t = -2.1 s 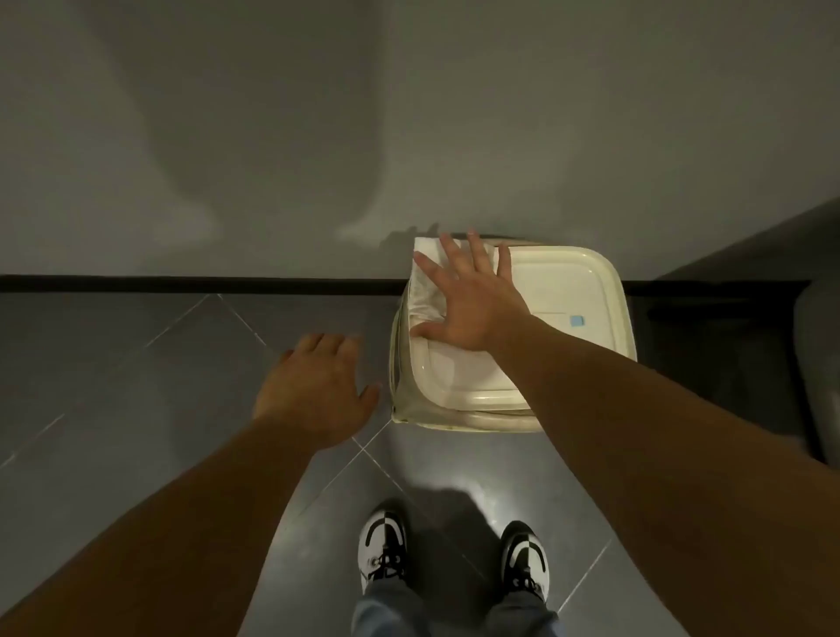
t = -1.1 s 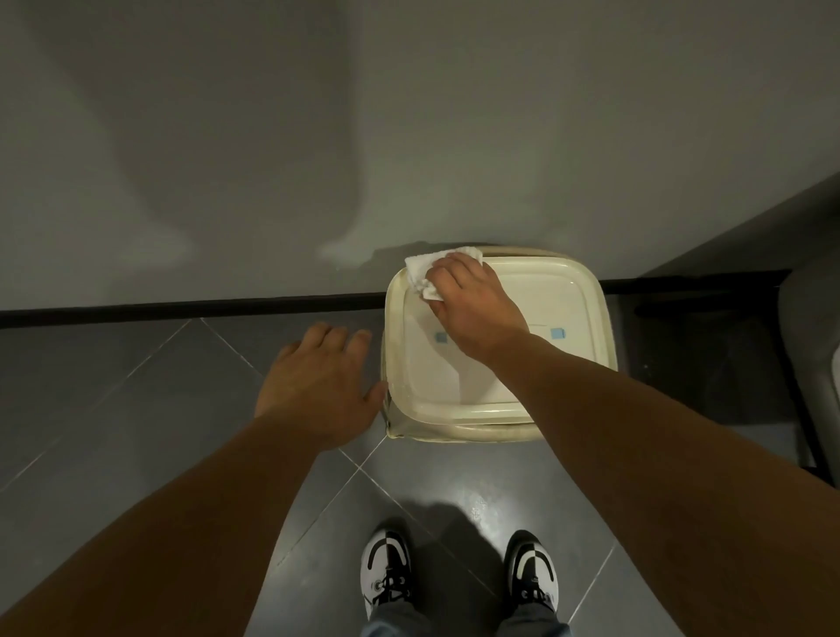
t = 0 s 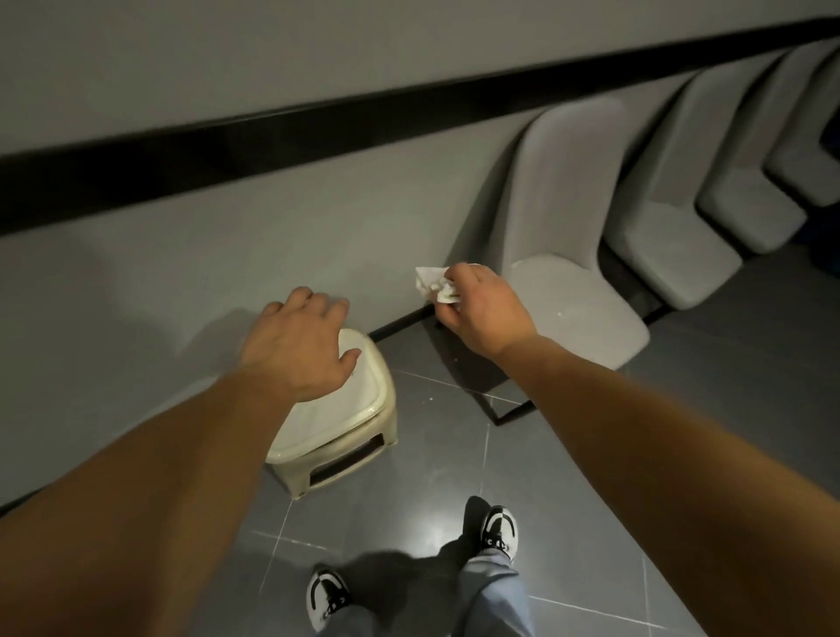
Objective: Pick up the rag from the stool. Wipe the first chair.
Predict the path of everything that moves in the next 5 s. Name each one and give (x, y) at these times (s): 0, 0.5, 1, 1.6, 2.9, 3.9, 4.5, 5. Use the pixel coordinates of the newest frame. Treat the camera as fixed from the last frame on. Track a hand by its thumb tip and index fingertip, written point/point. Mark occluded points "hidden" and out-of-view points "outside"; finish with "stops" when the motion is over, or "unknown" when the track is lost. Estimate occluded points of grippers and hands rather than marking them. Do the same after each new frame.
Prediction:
white cloth rag: (437, 284) (599, 272) (682, 240) (720, 222) (654, 221) (538, 274) (516, 273) (511, 289)
left hand: (357, 345)/(339, 302) (514, 316)/(499, 266) (668, 271)/(632, 236) (703, 253)/(674, 224) (658, 261)/(618, 251) (537, 321)/(507, 319) (504, 309)/(497, 325) (505, 310)/(496, 327)
right hand: (443, 300)/(452, 284) (600, 287)/(611, 278) (683, 252)/(694, 249) (721, 231)/(723, 230) (659, 228)/(654, 223) (541, 282)/(537, 274) (513, 287)/(505, 269) (515, 301)/(499, 284)

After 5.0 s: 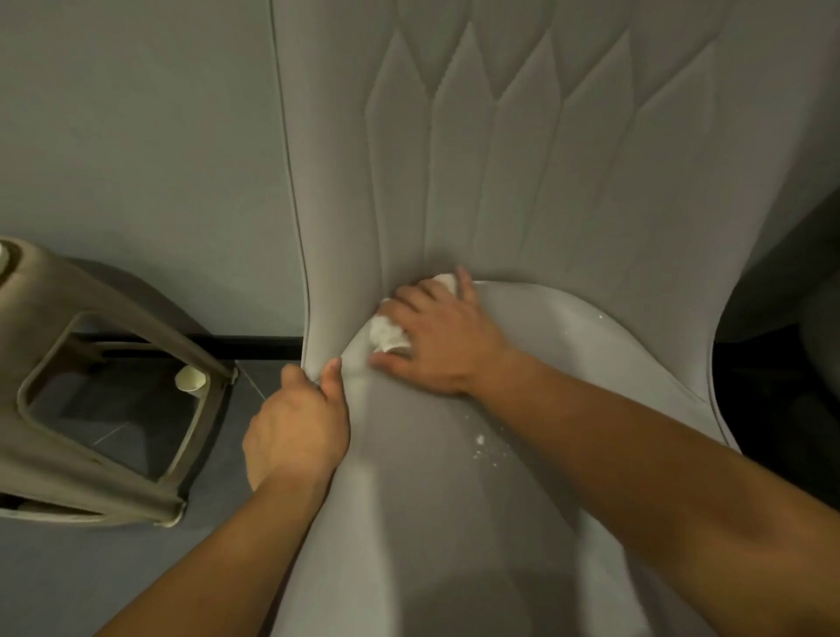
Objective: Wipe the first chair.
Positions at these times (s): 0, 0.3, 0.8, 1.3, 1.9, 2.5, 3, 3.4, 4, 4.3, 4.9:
white cloth rag: (398, 323) (503, 299) (458, 302) (424, 394) (410, 320) (526, 489) (577, 359) (606, 408) (567, 324) (673, 464) (581, 371)
left hand: (328, 359)/(309, 393) (327, 360)/(310, 395) (327, 362)/(310, 397) (326, 361)/(309, 393) (328, 370)/(311, 380) (392, 415)/(367, 337) (454, 422)/(422, 342) (482, 392)/(440, 321) (476, 391)/(441, 322) stops
right hand: (374, 349)/(387, 304) (467, 307)/(517, 294) (419, 313)/(459, 283) (393, 479)/(402, 382) (363, 356)/(377, 306) (483, 571)/(493, 458) (525, 396)/(554, 336) (546, 446)/(585, 375) (528, 341)/(586, 311) (616, 479)/(693, 441) (534, 400)/(543, 351)

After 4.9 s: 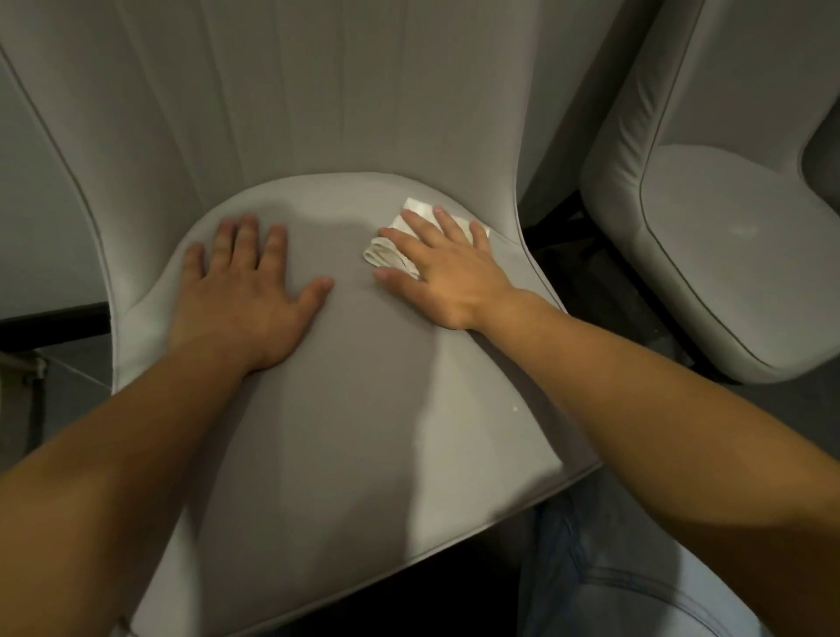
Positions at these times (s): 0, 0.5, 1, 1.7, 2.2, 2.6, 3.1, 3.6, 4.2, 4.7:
white cloth rag: (416, 236) (526, 399) (467, 262) (409, 290) (342, 455) (187, 523) (238, 513) (132, 500) (145, 394) (225, 261)
left hand: (323, 272)/(272, 222) (323, 275)/(270, 223) (321, 302)/(277, 242) (272, 401)/(259, 324) (205, 401)/(185, 328) (165, 330)/(94, 302) (164, 253)/(135, 265) (180, 206)/(124, 177) (152, 184)/(102, 184) (170, 233)/(126, 258)
right hand: (379, 269)/(383, 230) (485, 455)/(488, 374) (427, 292)/(433, 246) (360, 330)/(367, 274) (284, 606)/(285, 454) outside/(105, 560) outside/(167, 558) outside/(70, 553) (109, 491)/(93, 425) (240, 261)/(211, 264)

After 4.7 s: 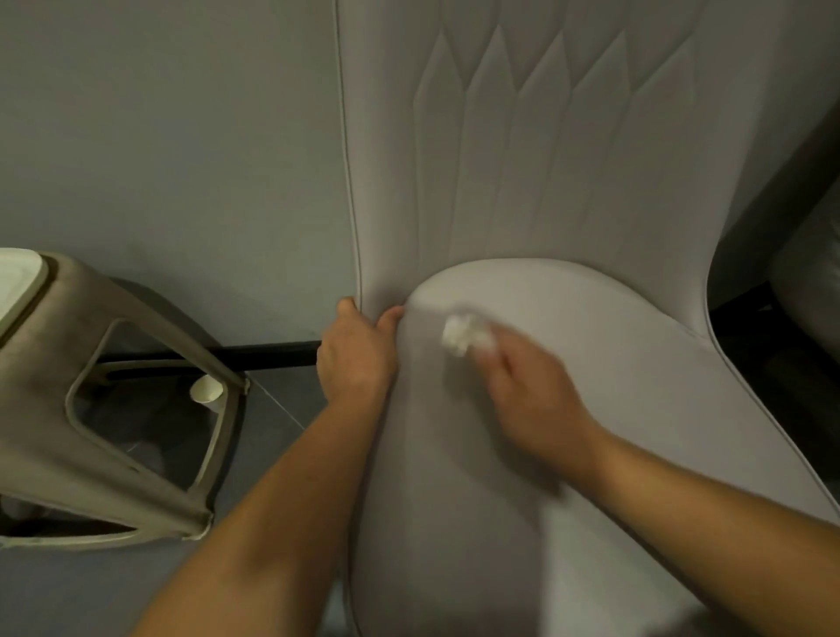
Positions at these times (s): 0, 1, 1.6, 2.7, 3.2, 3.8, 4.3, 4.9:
white cloth rag: (463, 335) (331, 57) (321, 64) (457, 24) outside outside outside outside
left hand: (397, 302)/(362, 319) (360, 293)/(357, 303) (365, 295)/(359, 304) (396, 59)/(317, 11) outside/(325, 4) outside/(333, 22) stops
right hand: (476, 337)/(451, 335) (349, 152)/(328, 115) (324, 181)/(345, 156) (452, 92)/(453, 28) outside outside outside outside

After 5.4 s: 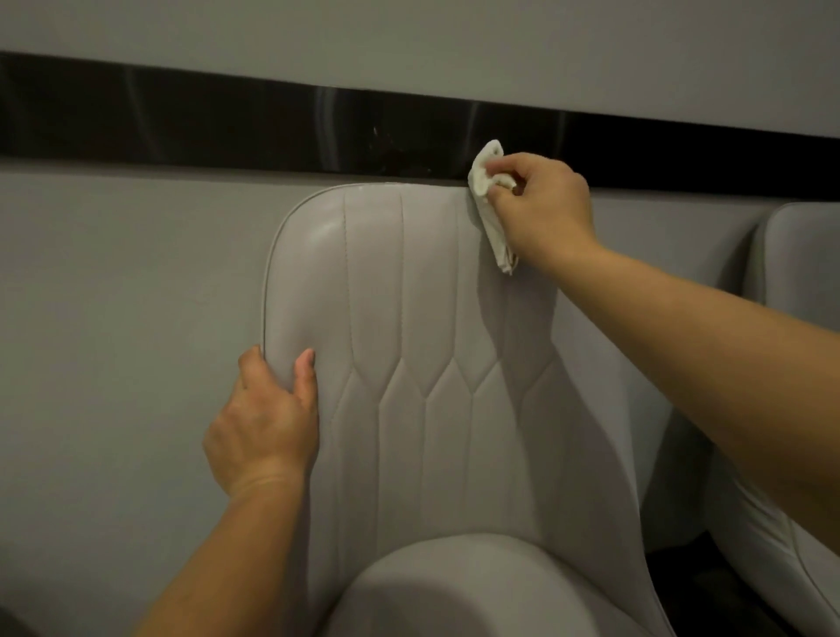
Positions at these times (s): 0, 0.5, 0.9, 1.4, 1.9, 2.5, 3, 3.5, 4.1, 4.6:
white cloth rag: (491, 197) (498, 203) (462, 193) (456, 197) (425, 178) (345, 195) (514, 181) (316, 149) (501, 190) (387, 327)
right hand: (493, 181)/(488, 159) (487, 189)/(503, 170) (482, 176)/(472, 146) (470, 193)/(469, 173) (395, 215)/(405, 165) (325, 239)/(327, 191) (499, 193)/(506, 181) (285, 206)/(292, 143) (454, 227)/(483, 191) (374, 367)/(380, 331)

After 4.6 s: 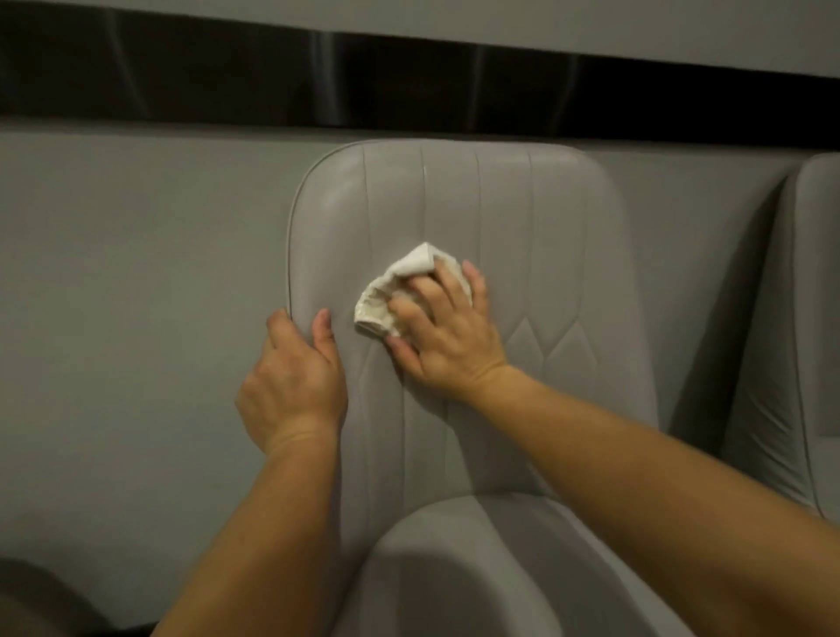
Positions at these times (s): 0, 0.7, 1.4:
white cloth rag: (408, 289) (393, 397) (447, 298)
right hand: (396, 329)/(401, 293) (371, 440)/(380, 387) (431, 344)/(424, 299)

